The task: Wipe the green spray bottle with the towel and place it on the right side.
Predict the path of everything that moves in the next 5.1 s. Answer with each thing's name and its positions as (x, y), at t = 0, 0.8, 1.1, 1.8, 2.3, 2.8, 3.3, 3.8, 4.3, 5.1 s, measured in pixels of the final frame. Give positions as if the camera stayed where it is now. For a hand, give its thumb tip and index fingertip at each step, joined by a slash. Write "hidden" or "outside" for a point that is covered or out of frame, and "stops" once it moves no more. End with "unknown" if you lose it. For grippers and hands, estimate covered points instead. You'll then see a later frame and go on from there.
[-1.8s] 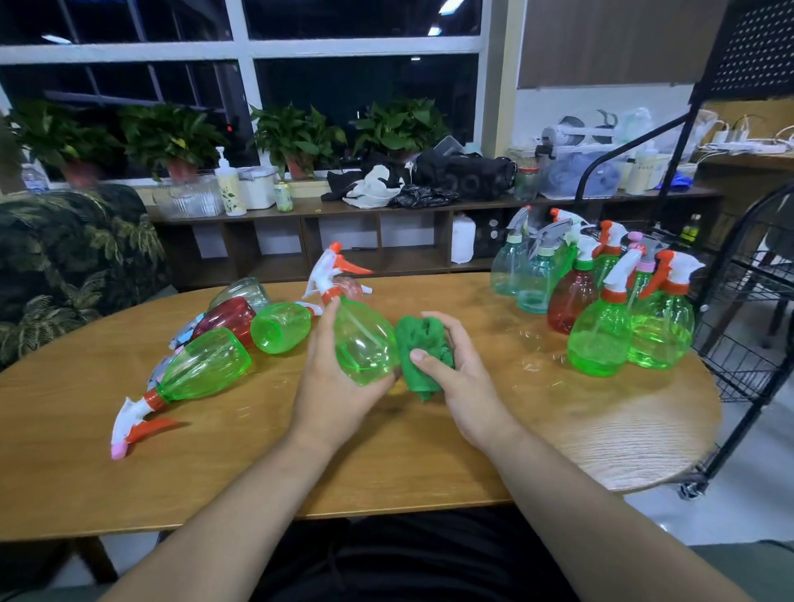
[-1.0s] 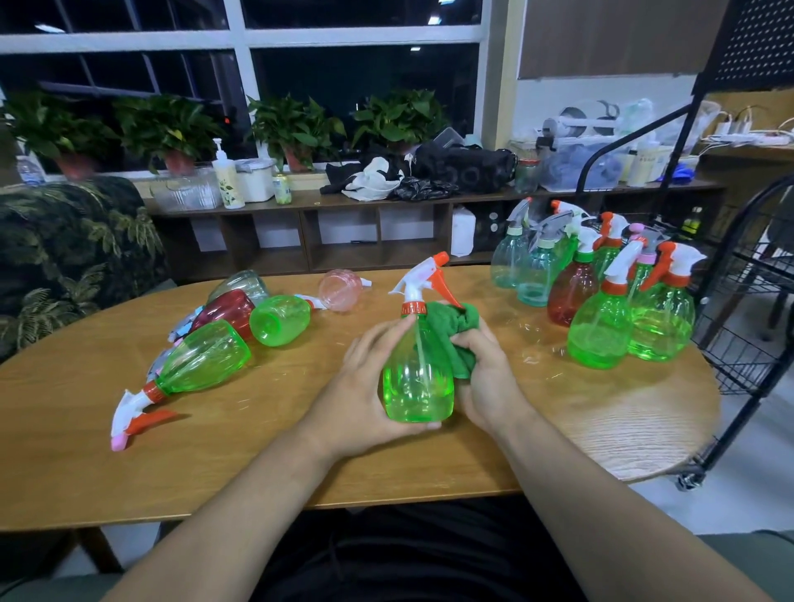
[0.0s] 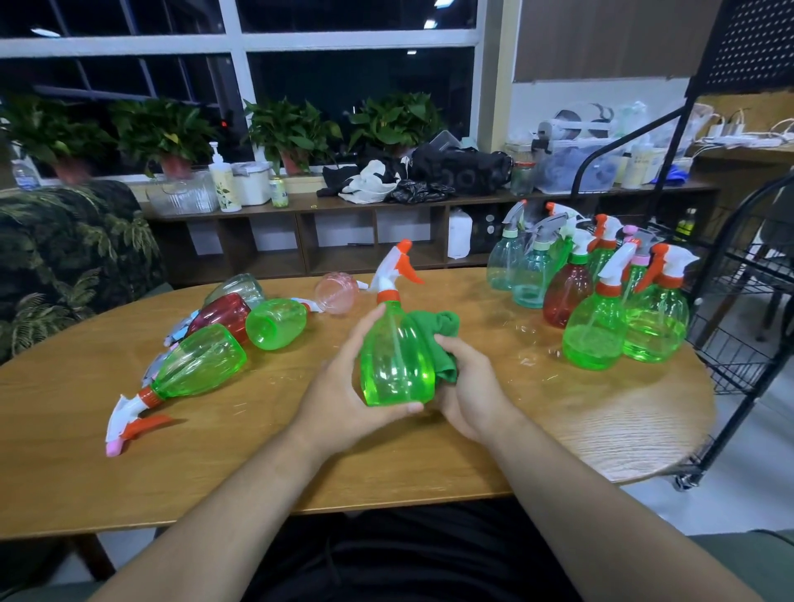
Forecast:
green spray bottle with orange nozzle: (396, 355) (376, 344) (363, 338) (405, 370) (369, 341) (388, 348) (410, 375) (356, 336) (396, 355) (383, 350)
green towel: (435, 340) (420, 349) (418, 352) (440, 333) (421, 353) (435, 344) (439, 335) (411, 355) (438, 345) (423, 353)
left hand: (420, 409)/(388, 312) (411, 388)/(363, 306) (401, 377)/(349, 299) (428, 422)/(405, 321) (408, 380)/(354, 301) (413, 397)/(373, 309) (426, 419)/(411, 327) (390, 372)/(341, 298) (420, 409)/(387, 312) (410, 394)/(373, 307)
right hand: (431, 340)/(411, 329) (418, 366)/(408, 324) (417, 362)/(406, 323) (432, 338)/(426, 312) (423, 366)/(410, 330) (430, 349)/(417, 322) (435, 345)/(427, 310) (413, 369)/(402, 328) (434, 347)/(416, 321) (426, 369)/(411, 330)

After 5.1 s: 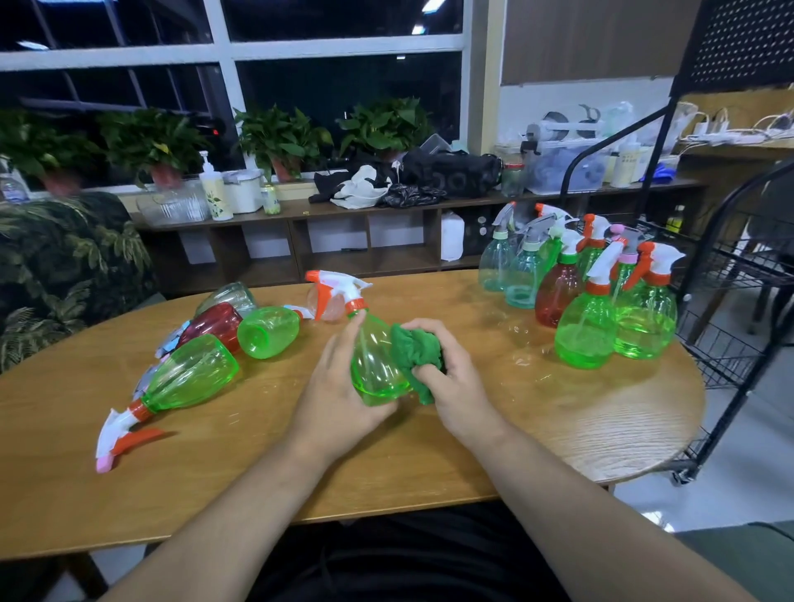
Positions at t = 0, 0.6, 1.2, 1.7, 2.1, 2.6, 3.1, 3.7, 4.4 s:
green spray bottle with orange nozzle: (376, 355) (376, 350) (404, 379) (353, 343) (385, 362) (414, 382) (384, 363) (387, 360) (405, 377)
green towel: (416, 357) (424, 362) (432, 340) (404, 361) (426, 346) (444, 338) (416, 358) (427, 344) (433, 341)
left hand: (404, 398)/(364, 313) (405, 396)/(362, 310) (420, 420)/(400, 331) (384, 382)/(336, 306) (414, 408)/(378, 319) (432, 430)/(407, 334) (410, 406)/(375, 319) (418, 410)/(376, 317) (426, 419)/(397, 327)
right hand: (419, 373)/(403, 334) (417, 345)/(402, 331) (426, 351)/(420, 317) (404, 372)/(394, 331) (422, 354)/(412, 320) (438, 343)/(419, 315) (421, 373)/(404, 332) (424, 353)/(412, 318) (430, 347)/(416, 316)

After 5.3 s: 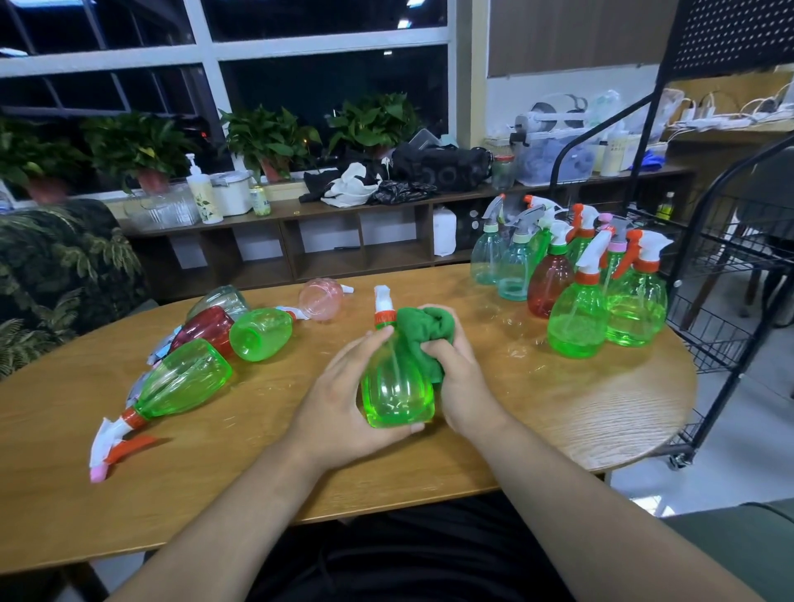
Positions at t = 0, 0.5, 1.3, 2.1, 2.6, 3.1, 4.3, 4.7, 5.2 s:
green spray bottle with orange nozzle: (396, 376) (374, 356) (366, 335) (367, 318) (372, 323) (377, 331) (371, 357) (374, 354) (352, 342)
green towel: (424, 336) (417, 346) (422, 340) (434, 324) (429, 331) (430, 329) (362, 303) (392, 259) (422, 290)
left hand: (422, 428)/(391, 329) (407, 400)/(357, 317) (383, 332)/(357, 299) (383, 315)/(350, 292) (397, 328)/(364, 269) (389, 338)/(364, 292) (406, 371)/(343, 299) (401, 376)/(340, 300) (380, 349)/(310, 294)
right hand: (421, 347)/(415, 320) (411, 342)/(398, 327) (415, 341)/(411, 313) (416, 327)/(424, 303) (422, 328)/(420, 310) (416, 328)/(421, 306) (383, 315)/(346, 277) (384, 267)/(385, 239) (416, 291)/(416, 283)

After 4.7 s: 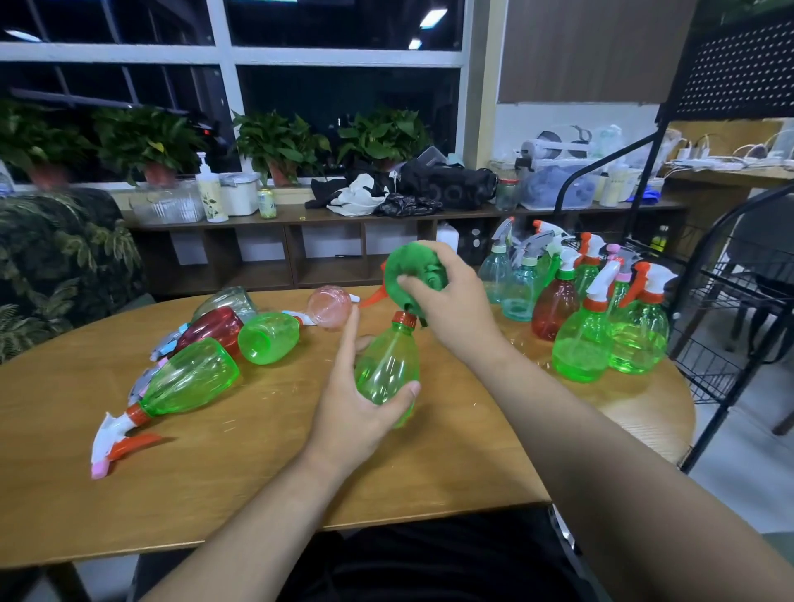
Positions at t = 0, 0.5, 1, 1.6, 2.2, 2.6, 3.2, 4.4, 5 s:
green spray bottle with orange nozzle: (390, 366) (370, 353) (395, 364) (388, 363) (380, 365) (369, 363) (383, 376) (374, 358) (463, 347)
green towel: (413, 274) (439, 307) (434, 342) (426, 346) (420, 350) (418, 343) (393, 306) (443, 351) (516, 348)
left hand: (415, 390)/(360, 311) (398, 362)/(331, 303) (422, 381)/(383, 335) (386, 363)/(369, 335) (394, 358)/(370, 333) (366, 349)/(349, 308) (378, 356)/(371, 326) (360, 341)/(350, 306) (482, 366)/(452, 342)
right hand: (405, 282)/(408, 255) (433, 307)/(433, 299) (420, 345)/(426, 324) (416, 350)/(424, 318) (404, 356)/(417, 327) (408, 352)/(420, 310) (398, 320)/(388, 283) (432, 356)/(437, 326) (498, 353)/(510, 320)

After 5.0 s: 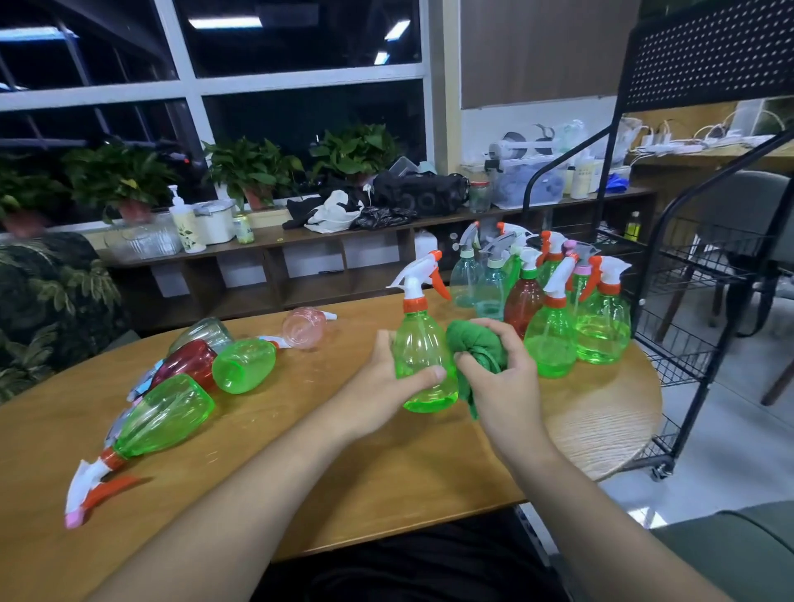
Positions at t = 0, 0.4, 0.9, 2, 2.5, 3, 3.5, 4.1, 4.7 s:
green spray bottle with orange nozzle: (423, 357) (546, 350) (622, 356) (578, 362) stops
green towel: (476, 353) (604, 346) (674, 355) (358, 387) (342, 386) (339, 384) (325, 366) (334, 351) (331, 324)
left hand: (445, 373)/(416, 352) (553, 381)/(525, 336) (628, 384)/(579, 337) (355, 362)/(345, 349) (328, 366)/(319, 370) (292, 344)/(332, 353) (302, 316)/(301, 323) (297, 305)/(309, 298) (280, 333)/(260, 323)
right hand: (460, 359)/(467, 326) (586, 351)/(601, 322) (656, 362)/(674, 334) (354, 367)/(350, 359) (338, 375)/(360, 359) (342, 339)/(330, 331) (325, 338)/(324, 319) (341, 321)/(326, 317) (374, 294)/(357, 280)

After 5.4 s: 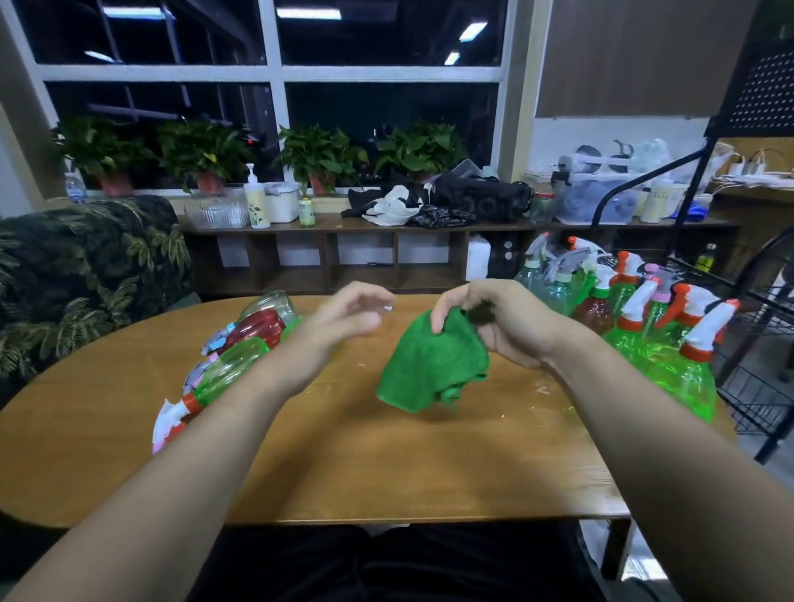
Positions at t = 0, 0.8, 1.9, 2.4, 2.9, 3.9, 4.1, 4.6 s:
green towel: (434, 360) (408, 350) (411, 362) (421, 361) (422, 364) (440, 357) (435, 352) (416, 362)
green spray bottle with blue nozzle: (293, 328) (293, 328) hidden (316, 331) (320, 325) (387, 372) (396, 387) (388, 379)
left hand: (380, 327)/(390, 307) (380, 340)/(398, 324) (336, 336)/(330, 329) (336, 353)/(303, 321) (344, 348)/(308, 300) (404, 422)/(380, 338) (403, 430)/(397, 347) (403, 413)/(379, 338)
right hand: (458, 305)/(438, 331) (434, 372)/(408, 364) (413, 358)/(409, 347) (423, 357)/(423, 345) (419, 361)/(425, 350) (434, 362)/(433, 335) (430, 367)/(427, 333) (421, 385)/(404, 350)

